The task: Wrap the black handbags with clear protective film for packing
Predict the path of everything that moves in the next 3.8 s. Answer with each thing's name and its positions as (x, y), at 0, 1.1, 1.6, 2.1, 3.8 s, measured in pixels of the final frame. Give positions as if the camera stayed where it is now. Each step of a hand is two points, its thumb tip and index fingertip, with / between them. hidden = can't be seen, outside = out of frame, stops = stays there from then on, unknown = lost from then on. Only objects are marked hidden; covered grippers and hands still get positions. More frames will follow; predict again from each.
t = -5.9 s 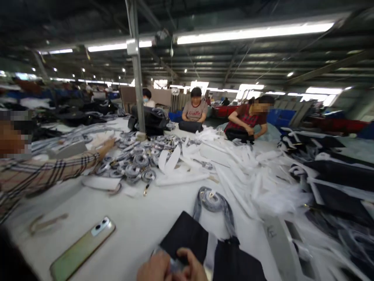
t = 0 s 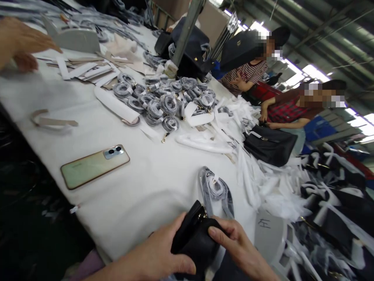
black handbag: (207, 254) (180, 267) (179, 243) (173, 236) (187, 237)
left hand: (194, 269)/(198, 219) (184, 217)/(179, 215) (188, 218)/(181, 221) (186, 216)/(176, 217) (161, 231)/(162, 212)
right hand: (211, 229)/(207, 241) (279, 271)/(268, 272) unknown

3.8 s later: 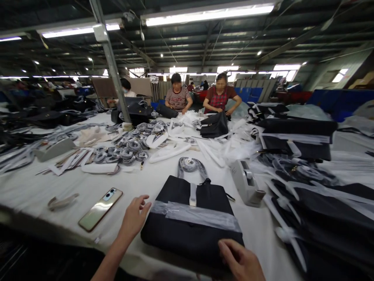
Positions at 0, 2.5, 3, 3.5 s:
black handbag: (192, 219) (182, 146) stops
right hand: (217, 242)/(217, 250) outside (262, 167)/(260, 166) (206, 152)/(208, 151)

